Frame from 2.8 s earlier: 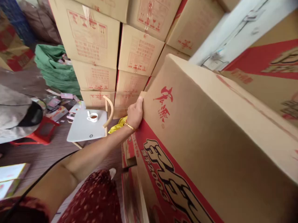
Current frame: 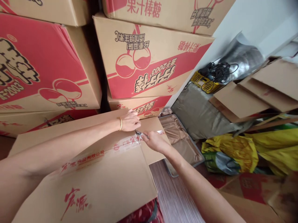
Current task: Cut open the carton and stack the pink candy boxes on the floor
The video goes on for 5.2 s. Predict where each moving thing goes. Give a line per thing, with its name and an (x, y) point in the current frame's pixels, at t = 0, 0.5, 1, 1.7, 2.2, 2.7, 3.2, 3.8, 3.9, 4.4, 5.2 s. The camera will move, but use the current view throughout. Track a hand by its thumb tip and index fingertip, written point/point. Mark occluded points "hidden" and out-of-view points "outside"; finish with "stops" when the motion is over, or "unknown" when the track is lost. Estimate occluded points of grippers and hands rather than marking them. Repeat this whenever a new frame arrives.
small pale green knife: (140, 134) (156, 174) (78, 202) outside outside outside outside outside outside outside outside
left hand: (140, 124)/(134, 128) (140, 123)/(134, 127) (77, 161)/(93, 164) outside outside outside outside outside outside outside outside
right hand: (143, 136)/(144, 140) (154, 170)/(161, 176) unknown

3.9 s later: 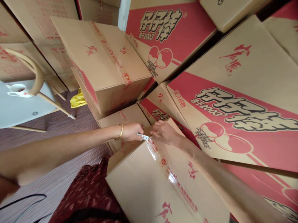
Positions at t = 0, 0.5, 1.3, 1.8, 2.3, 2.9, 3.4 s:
brown and red cardboard candy carton: (167, 180) (167, 180) (167, 180) (167, 180) (167, 180) (176, 191) (174, 190)
small pale green knife: (143, 137) (143, 136) (142, 141) (134, 131) (181, 183) (179, 166) (157, 148)
left hand: (142, 137)/(136, 139) (142, 136)/(137, 140) (142, 140)/(135, 144) (139, 133)/(133, 139) (156, 165)/(152, 158) (150, 147)/(144, 149) (149, 148)/(144, 149)
right hand: (151, 132)/(155, 134) (150, 132)/(153, 135) (151, 131)/(155, 137) (174, 151)/(168, 154) (183, 175)/(168, 166) (181, 171)/(173, 168) (162, 154)/(158, 152)

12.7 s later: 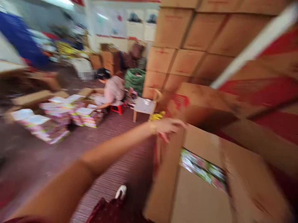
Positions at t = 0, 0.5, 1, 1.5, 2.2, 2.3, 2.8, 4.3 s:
brown and red cardboard candy carton: hidden (222, 199) (244, 222) (239, 215) (234, 206) (233, 204) (236, 203) (252, 206)

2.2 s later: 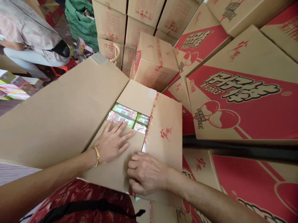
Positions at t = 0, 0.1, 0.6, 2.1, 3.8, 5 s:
brown and red cardboard candy carton: (133, 139) (134, 138) (135, 137) (139, 136) (146, 130) (149, 139)
left hand: (129, 144)/(135, 133) (129, 144)/(136, 132) (132, 141)/(138, 129) (147, 132)/(150, 122) (153, 117)/(154, 109) outside
right hand: (129, 185)/(134, 179) (127, 188)/(134, 178) (130, 184)/(141, 180) (140, 172)/(152, 174) (214, 137)/(223, 150) (246, 181)/(232, 162)

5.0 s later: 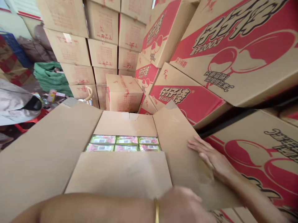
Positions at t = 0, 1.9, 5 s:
brown and red cardboard candy carton: (123, 155) hidden (117, 155)

